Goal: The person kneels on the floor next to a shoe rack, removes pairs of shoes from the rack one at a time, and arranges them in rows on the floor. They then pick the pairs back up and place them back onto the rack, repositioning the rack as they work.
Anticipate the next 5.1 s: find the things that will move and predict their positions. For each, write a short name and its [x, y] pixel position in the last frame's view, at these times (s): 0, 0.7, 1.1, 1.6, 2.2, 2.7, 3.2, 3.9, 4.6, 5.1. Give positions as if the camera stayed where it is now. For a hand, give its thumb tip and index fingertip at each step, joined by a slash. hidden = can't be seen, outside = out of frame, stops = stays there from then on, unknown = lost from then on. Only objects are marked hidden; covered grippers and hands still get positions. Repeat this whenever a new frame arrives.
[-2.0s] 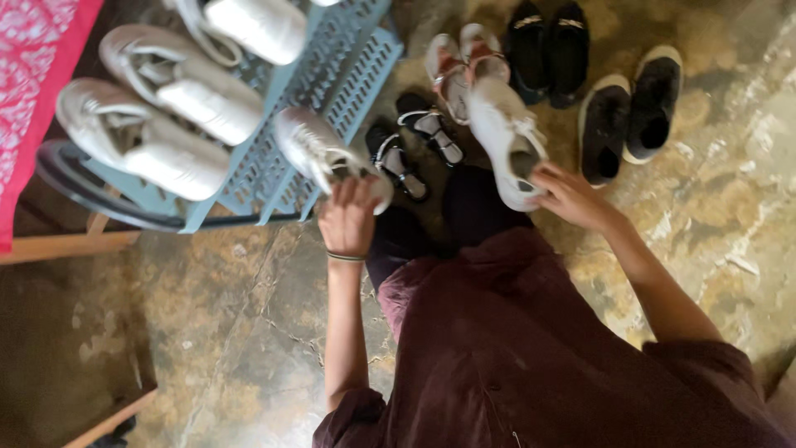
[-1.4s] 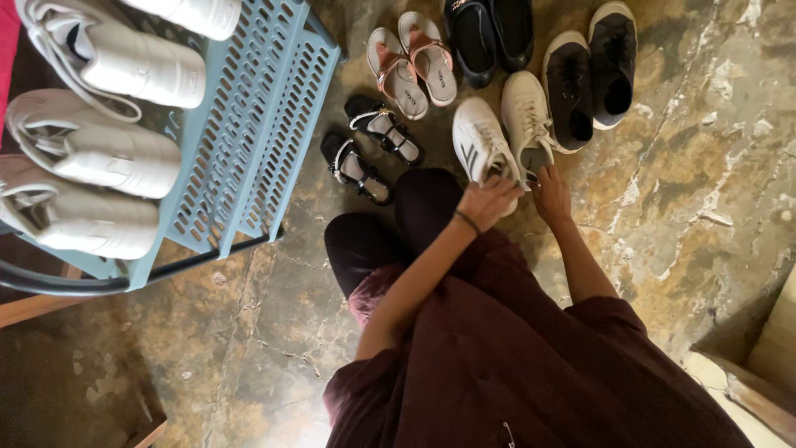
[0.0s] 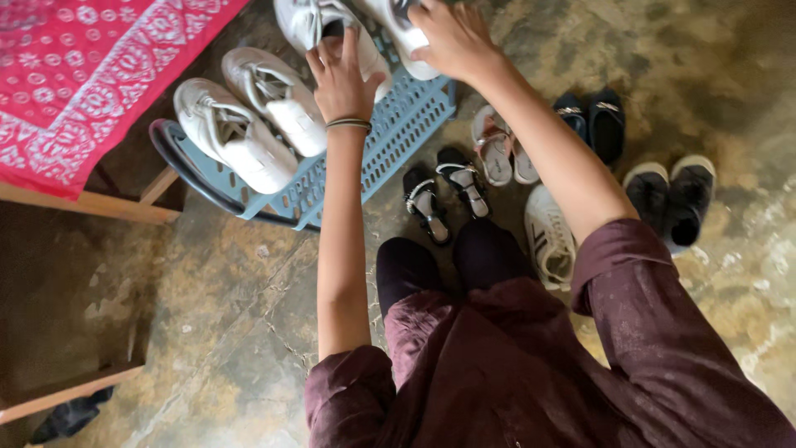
white sneaker with long laces: [326, 32] [554, 78] [672, 196] [717, 287] [709, 277] stops
white sneaker with long laces: [408, 34] [723, 232] [728, 313] [734, 319] stops
plain white sneaker: [234, 134] [234, 134] [234, 134] [234, 134] [234, 134] [234, 134] [224, 133] [237, 102] [413, 26] [632, 116]
plain white sneaker: [276, 100] [276, 100] [276, 100] [276, 100] [276, 100] [276, 100] [271, 96] [400, 85] [727, 187] [763, 210]
left hand: [379, 81]/[348, 31] [552, 161]/[555, 132] [628, 268]/[649, 259] [656, 327]/[700, 353] [582, 256]/[617, 247] [408, 163]/[396, 133] [287, 172]/[238, 145] [298, 165]/[258, 149] [441, 129]/[414, 113] [609, 179]/[612, 161]
right hand: [410, 60]/[410, 13] [711, 248]/[746, 247] [691, 317]/[728, 312] [720, 301]/[728, 293] [710, 276]/[769, 268] [504, 134]/[500, 115] [296, 124]/[244, 87] [446, 152]/[448, 139] [745, 191]/[764, 181] [777, 217]/outside

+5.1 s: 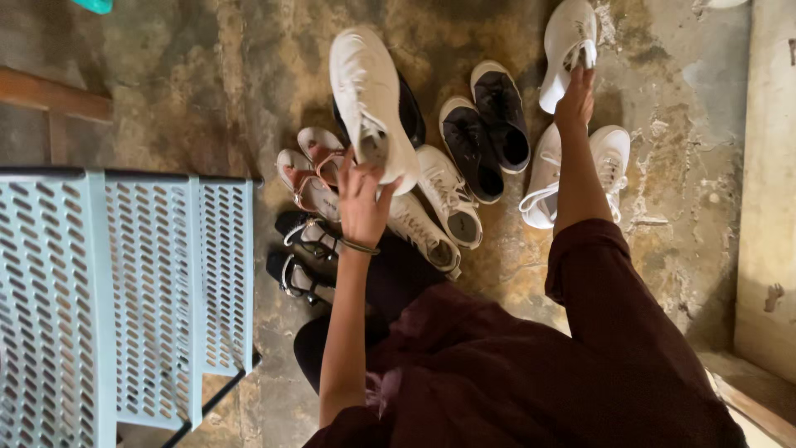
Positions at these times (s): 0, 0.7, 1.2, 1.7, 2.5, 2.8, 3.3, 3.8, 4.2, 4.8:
white sneaker with dark stripes: [420, 234] [420, 234] [420, 234] [413, 223] [405, 233] [279, 277] outside outside outside outside
white sneaker with dark stripes: [448, 195] [448, 195] [448, 195] [448, 195] [441, 200] [378, 215] [74, 406] [58, 398] [36, 411] [36, 411]
plain white sneaker: [371, 109] [435, 72] [440, 45] [434, 70] stops
left hand: [398, 180]/[384, 168] [443, 171]/[452, 141] [370, 221]/[367, 207] [459, 268]/[451, 255] [430, 235]/[405, 206] [352, 312]/[326, 296] [103, 437]/[58, 446] [93, 425]/outside [167, 372]/[107, 385] [446, 263]/[444, 233]
right hand: [566, 82]/[570, 51] [444, 65]/[433, 75] [445, 27]/[438, 9] [444, 194]/[444, 190] [448, 231]/[449, 201] [405, 249]/[408, 225] [128, 399]/[101, 397] [92, 392]/[17, 408] [333, 268]/[335, 260] [529, 220]/[539, 194]

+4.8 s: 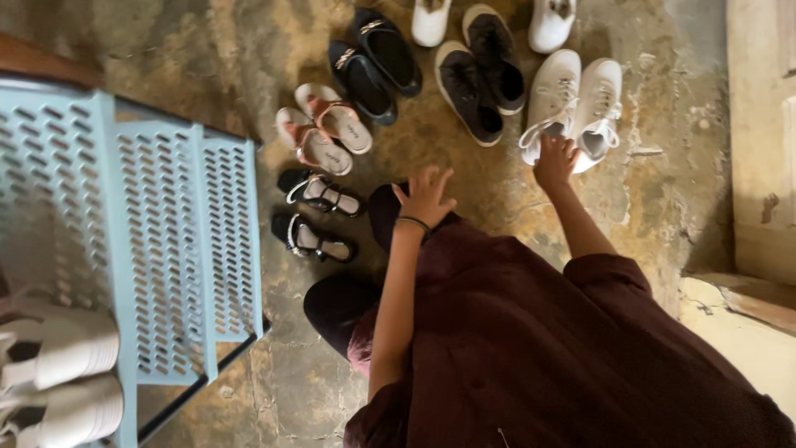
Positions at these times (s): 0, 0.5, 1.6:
white sneaker with long laces: [551, 106] [522, 143] [525, 183]
left hand: [454, 201]/[450, 172] [505, 200]/[511, 169] [548, 197]/[545, 178]
right hand: [531, 152]/[540, 124] [503, 181]/[504, 170] [577, 109]/[598, 98]

